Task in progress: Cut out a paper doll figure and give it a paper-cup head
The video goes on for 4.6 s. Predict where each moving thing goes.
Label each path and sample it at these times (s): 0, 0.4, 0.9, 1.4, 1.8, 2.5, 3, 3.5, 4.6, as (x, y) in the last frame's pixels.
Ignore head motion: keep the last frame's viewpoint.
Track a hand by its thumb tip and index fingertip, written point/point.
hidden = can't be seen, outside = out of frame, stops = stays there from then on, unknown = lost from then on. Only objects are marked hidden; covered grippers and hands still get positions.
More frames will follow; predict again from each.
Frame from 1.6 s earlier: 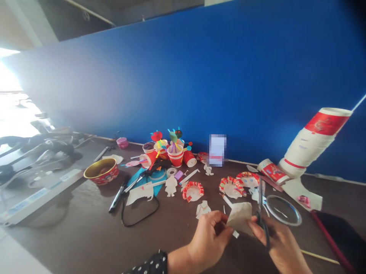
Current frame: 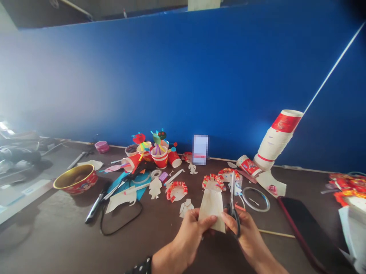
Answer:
white paper piece: (212, 209) (212, 205) (211, 204) (198, 196) (198, 197) (197, 198) (196, 197) (195, 196) (199, 201)
black-handled scissors: (233, 205) (234, 204) (230, 206) (220, 220) (216, 222) (214, 221) (214, 221) (214, 221) (218, 220)
left hand: (217, 215)/(217, 217) (218, 211)/(216, 209) (212, 206)/(211, 206) (200, 195)/(200, 196) (200, 197)/(200, 196) (200, 199)/(198, 196) (201, 199)/(198, 193) (200, 198)/(198, 190) (204, 202)/(202, 193)
right hand: (221, 215)/(225, 223) (222, 211)/(225, 219) (218, 213)/(227, 225) (213, 224)/(223, 239) (209, 227)/(217, 241) (210, 229)/(218, 245) (207, 229)/(214, 245) (206, 228)/(214, 243) (211, 230)/(222, 242)

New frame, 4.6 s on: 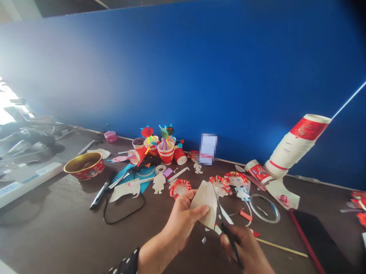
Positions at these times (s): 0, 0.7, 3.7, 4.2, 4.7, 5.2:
white paper piece: (205, 203) (205, 202) (209, 214) (209, 213) (211, 218) (212, 217)
left hand: (212, 206)/(209, 195) (211, 207)/(208, 197) (211, 205)/(204, 207) (211, 205)/(205, 209) (212, 208)/(204, 210) (214, 209)/(206, 213)
right hand: (216, 235)/(226, 250) (221, 232)/(229, 250) (224, 233)/(216, 239) (218, 230)/(210, 236) (227, 235)/(218, 237) (222, 230)/(214, 225)

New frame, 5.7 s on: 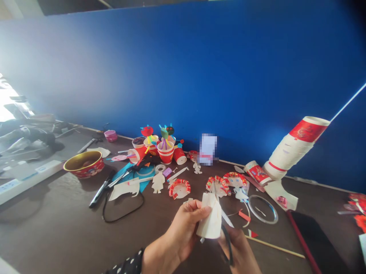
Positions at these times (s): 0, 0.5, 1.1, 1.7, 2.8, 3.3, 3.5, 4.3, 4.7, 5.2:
white paper piece: (210, 215) (208, 214) (212, 222) (198, 195) (197, 191) (197, 191) (197, 191) (196, 195) (196, 198) (194, 195)
black-handled scissors: (224, 228) (222, 224) (244, 217) (229, 220) (216, 231) stops
left hand: (212, 208)/(204, 212) (210, 206)/(204, 210) (205, 199)/(211, 204) (210, 204)/(209, 203) (206, 206)/(205, 207) (207, 204)/(205, 208) (204, 198)/(204, 197) (204, 200)/(204, 198) (203, 201)/(204, 203) (202, 200)/(202, 199)
right hand: (217, 232)/(207, 226) (219, 230)/(212, 240) (230, 217)/(230, 225) (216, 226)/(219, 240) (211, 238)/(221, 255) (211, 237)/(225, 254) (212, 236)/(225, 253) (215, 237)/(224, 257) (211, 236)/(213, 256) (212, 235)/(220, 252)

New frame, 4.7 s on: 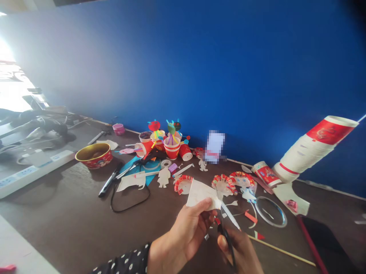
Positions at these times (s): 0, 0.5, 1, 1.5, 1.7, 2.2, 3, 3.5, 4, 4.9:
white paper piece: (202, 196) (201, 193) (200, 188) (199, 184) (198, 184) (204, 195) (204, 195) (204, 191) (206, 187) (217, 205)
black-handled scissors: (221, 228) (221, 227) (223, 227) (223, 228) (222, 228) (222, 228) (222, 228) (222, 226) (223, 225) (229, 232)
left hand: (210, 199)/(211, 201) (209, 198)/(209, 197) (209, 195)/(206, 192) (206, 192)/(207, 187) (205, 189)/(206, 186) (215, 199)/(214, 194) (215, 199)/(214, 194) (212, 197)/(213, 194) (213, 199)/(212, 201) (207, 191)/(204, 195)
right hand: (218, 235)/(218, 254) (219, 234)/(226, 251) (217, 231)/(226, 253) (214, 234)/(228, 255) (212, 236)/(225, 255) (216, 233)/(225, 252) (219, 232)/(226, 254) (219, 233)/(226, 253) (218, 231)/(224, 251) (223, 232)/(228, 252)

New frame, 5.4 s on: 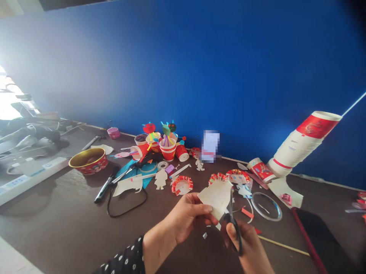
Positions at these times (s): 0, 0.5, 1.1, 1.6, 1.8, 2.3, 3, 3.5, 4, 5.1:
white paper piece: (217, 198) (225, 201) (223, 203) (223, 203) (222, 203) (204, 188) (201, 190) (199, 189) (198, 189) (198, 184)
black-handled scissors: (232, 218) (243, 214) (245, 211) (245, 211) (243, 214) (235, 215) (219, 223) stops
left hand: (215, 208)/(212, 209) (210, 199)/(208, 201) (217, 209)/(212, 209) (220, 216)/(214, 210) (220, 216)/(216, 212) (211, 200)/(210, 201) (209, 199)/(209, 197) (209, 199)/(209, 198) (208, 198)/(207, 196) (204, 197)/(204, 197)
right hand: (224, 221)/(226, 239) (230, 218)/(232, 229) (230, 216)/(239, 231) (229, 217)/(237, 231) (227, 219)/(235, 232) (227, 219)/(227, 237) (215, 232)/(214, 248) (217, 233)/(216, 250) (216, 232)/(221, 253) (217, 232)/(226, 250)

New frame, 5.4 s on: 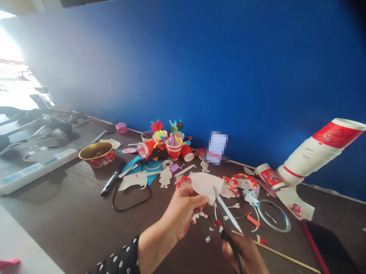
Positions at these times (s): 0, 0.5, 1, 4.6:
white paper piece: (206, 186) (207, 185) (207, 185) (214, 210)
right hand: (222, 238)/(231, 259) (219, 244)/(233, 260) (217, 246)/(230, 260) unknown

